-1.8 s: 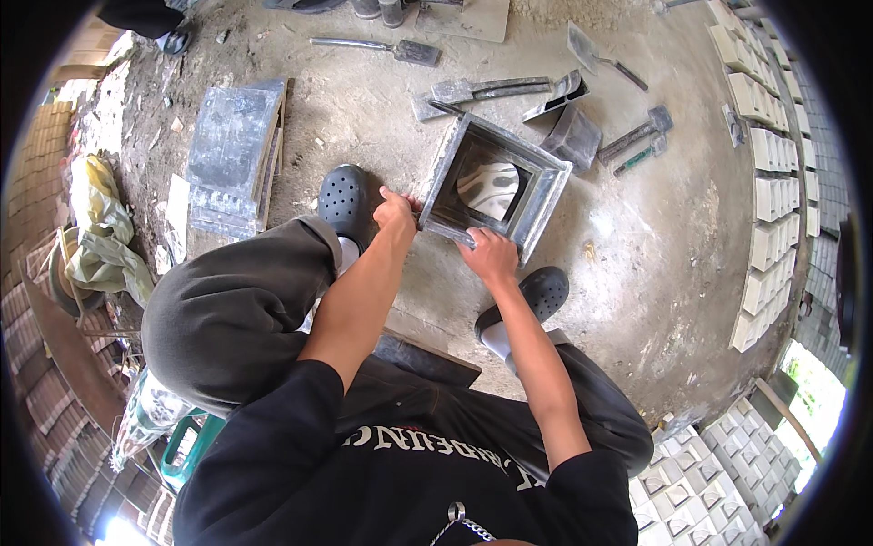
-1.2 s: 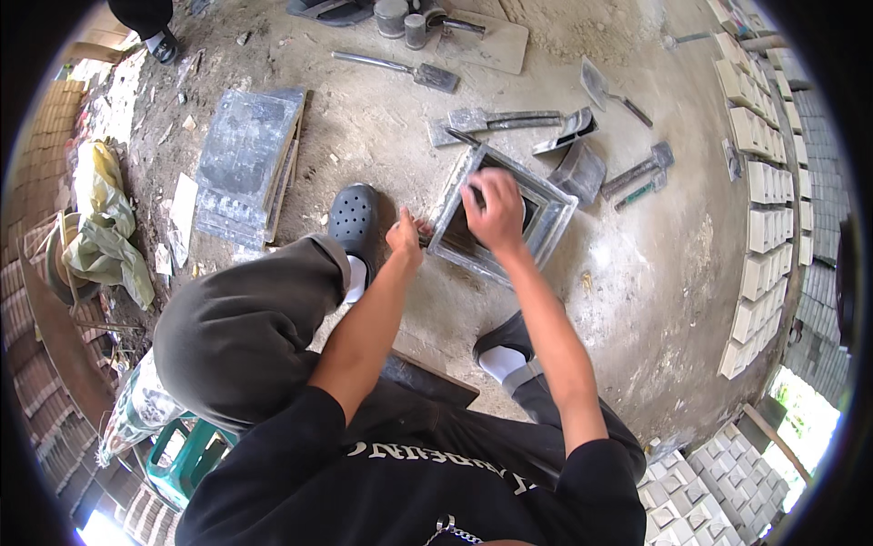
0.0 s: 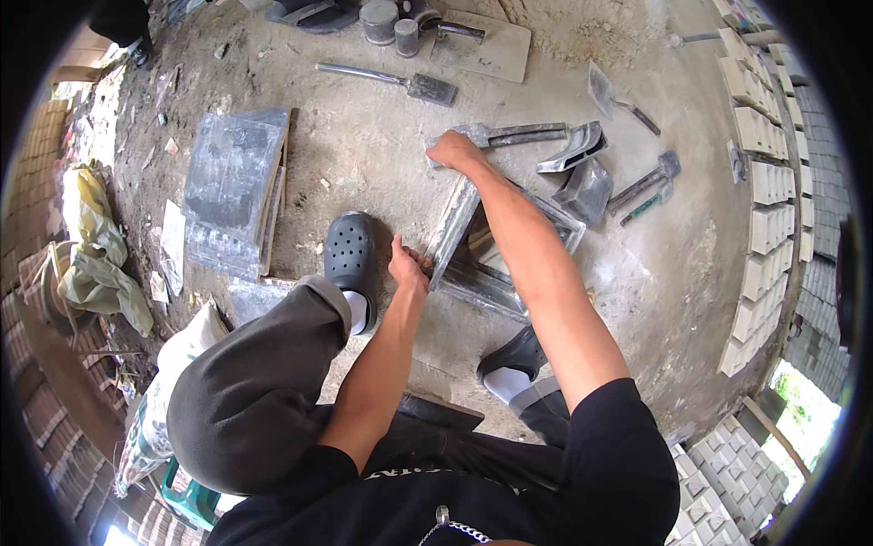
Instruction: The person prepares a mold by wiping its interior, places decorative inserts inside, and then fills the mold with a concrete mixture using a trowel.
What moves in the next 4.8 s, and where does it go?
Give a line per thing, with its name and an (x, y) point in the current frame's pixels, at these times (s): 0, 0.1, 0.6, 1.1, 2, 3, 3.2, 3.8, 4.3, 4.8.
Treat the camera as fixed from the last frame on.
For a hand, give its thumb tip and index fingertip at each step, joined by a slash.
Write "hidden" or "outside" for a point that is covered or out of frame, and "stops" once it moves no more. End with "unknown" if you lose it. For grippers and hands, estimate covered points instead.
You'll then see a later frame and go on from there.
square metal mold box: (502, 246) (503, 246) (502, 237) (498, 239) (503, 243) (486, 236) (483, 237) (502, 246) stops
green-handled scraper: (651, 202) (651, 202) (651, 202) (651, 202) (651, 202) (651, 202) (651, 202) (645, 195) (658, 239) (657, 244)
left hand: (395, 234)/(405, 254) (398, 233)/(407, 253) (411, 272)/(416, 259) (421, 283)/(412, 261) (451, 166)/(469, 147) (455, 171)/(453, 161) (448, 161)/(458, 153) (459, 154)/(467, 152) (480, 162)/(480, 151) (488, 179)/(487, 160)
right hand: (437, 157)/(443, 153) (439, 152)/(446, 148) (507, 239)/(510, 238) (453, 288)/(465, 281) (529, 282)/(541, 280) (528, 275)/(525, 285) (551, 267)/(535, 278) (637, 188)/(646, 199) (663, 226)/(653, 231) (646, 203)/(639, 227)

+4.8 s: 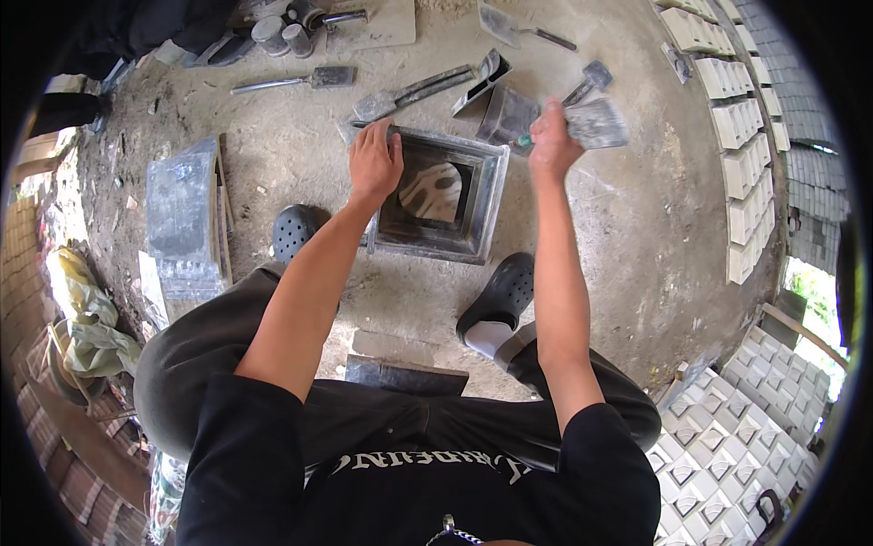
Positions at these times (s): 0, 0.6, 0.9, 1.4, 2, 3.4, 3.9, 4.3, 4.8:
green-handled scraper: (573, 130) (572, 133) (561, 157) (386, 267) (372, 262) (506, 217) (504, 217) (507, 204) (507, 204)
left hand: (396, 135)/(390, 119) (396, 134)/(389, 118) (388, 143)/(381, 123) (376, 177)/(377, 185) (375, 186)/(376, 191) (364, 225)/(357, 230) (370, 216)/(358, 238) (366, 214)/(353, 235) (377, 175)/(383, 181)
right hand: (551, 99)/(552, 124) (547, 104)/(552, 131) (533, 127)/(539, 155) (374, 220)/(386, 251) (380, 207)/(389, 240) (501, 208)/(503, 215) (496, 211)/(505, 214) (488, 213)/(498, 213) (503, 211)/(482, 211)

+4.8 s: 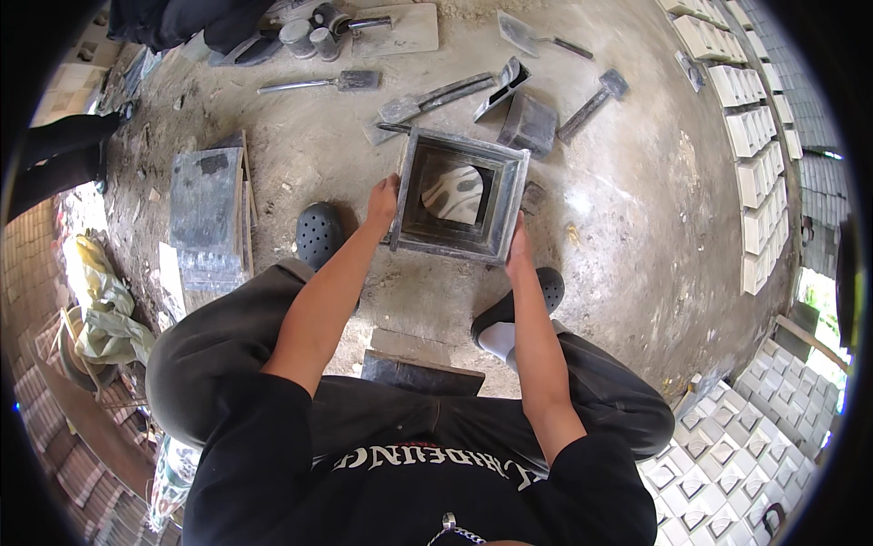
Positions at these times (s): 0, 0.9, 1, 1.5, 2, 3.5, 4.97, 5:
square metal mold box: (460, 195) (443, 204) (439, 208) (441, 196) (448, 192) (446, 190) (457, 200) (457, 200)
curved metal mold insert: (502, 89) (502, 89) (502, 89) (502, 89) (502, 89) (502, 89) (517, 158) (515, 166)
left hand: (394, 177)/(400, 183) (384, 196)/(379, 196) (382, 200)/(377, 200) (385, 194)/(379, 195) (389, 155)/(395, 174) (404, 179)/(384, 166) (437, 92)/(453, 93) (445, 89)/(463, 88)
right hand: (518, 213)/(498, 214) (488, 235)/(488, 229) (487, 232)/(488, 226) (489, 226)/(489, 222) (509, 195)/(503, 208) (500, 184)/(513, 187) (528, 151)/(484, 148) (517, 164)/(470, 163)

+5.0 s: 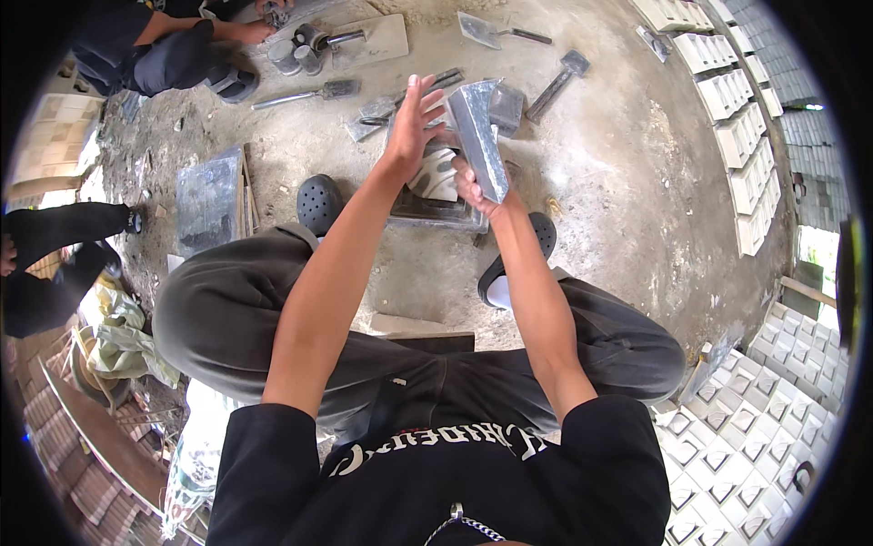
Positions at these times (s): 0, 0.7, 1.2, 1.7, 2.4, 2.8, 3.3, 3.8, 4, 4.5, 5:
curved metal mold insert: (479, 136) (432, 176) (436, 165) (424, 192) (413, 202) stops
left hand: (411, 81)/(431, 82) (392, 146)/(406, 149) (392, 132)/(393, 142) (371, 151)/(363, 156) (395, 192)/(383, 184) (397, 190)/(384, 183) (398, 191)/(381, 185) (402, 186)/(388, 185) (403, 187)/(391, 185) (398, 195)/(385, 188) (398, 198)/(379, 187)
right hand: (481, 136)/(441, 141) (449, 175)/(441, 169) (447, 185)/(452, 161) (444, 208)/(437, 192) (434, 214)/(425, 205) (434, 211)/(426, 203) (437, 211)/(427, 201) (435, 213)/(432, 203) (436, 212)/(431, 203) (433, 210)/(428, 203) (432, 216)/(438, 210)

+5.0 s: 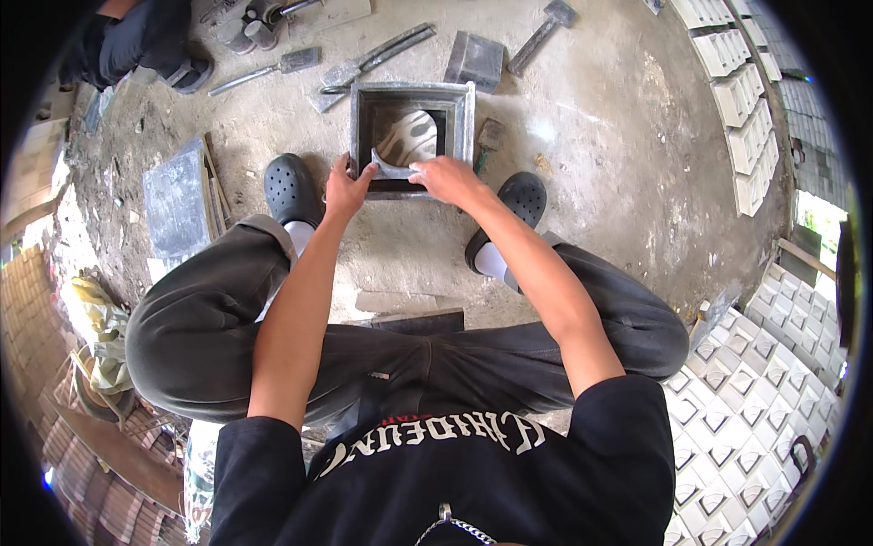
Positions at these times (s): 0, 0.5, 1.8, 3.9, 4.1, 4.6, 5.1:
curved metal mold insert: (393, 169) (401, 167) (429, 179) (405, 170) stops
curved metal mold insert: (475, 60) (475, 57) (456, 89) (447, 124) (447, 124) (441, 125) (450, 127)
left hand: (375, 166)/(355, 155) (402, 175)/(340, 143) (411, 88)/(432, 85) (414, 187)/(356, 143) (412, 188)/(355, 142) (409, 188)/(351, 145) (413, 185)/(356, 139)
right hand: (414, 182)/(420, 175) (498, 63)/(501, 69) (485, 92)/(479, 100) (448, 133)/(459, 130) (447, 138)/(455, 138) (440, 138)/(449, 138) (443, 162)/(448, 164)

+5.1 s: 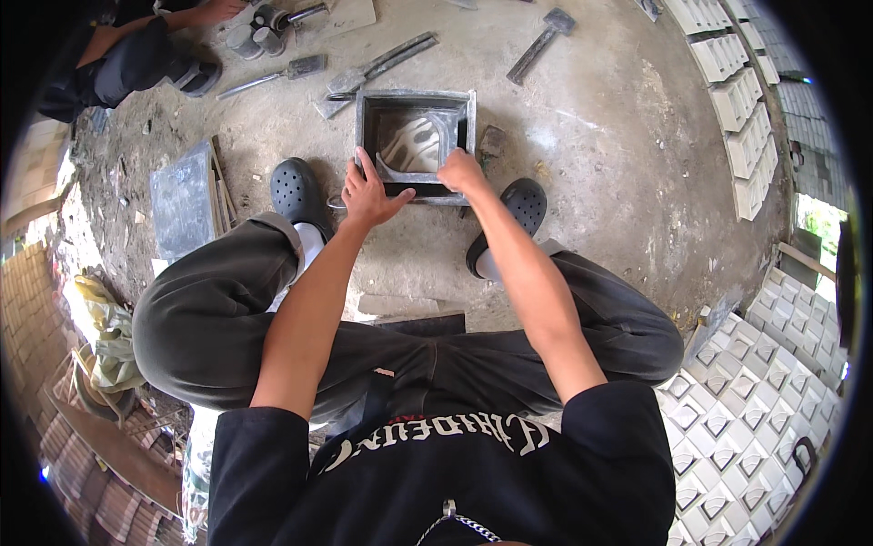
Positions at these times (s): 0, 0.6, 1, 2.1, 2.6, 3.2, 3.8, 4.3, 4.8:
left hand: (410, 193)/(355, 149) (398, 176)/(347, 154) (388, 172)/(359, 151) (356, 157)/(360, 171) (355, 179)/(350, 177) (392, 151)/(350, 129) (403, 165)/(345, 133) (414, 176)/(361, 125) (399, 120)/(363, 85)
right hand: (439, 170)/(444, 172) (439, 156)/(450, 161) (447, 142)/(474, 136) (484, 182)/(463, 192) (460, 186)/(445, 190) (442, 153)/(483, 133) (442, 149)/(474, 140) (445, 163)/(484, 134) (451, 117)/(475, 99)

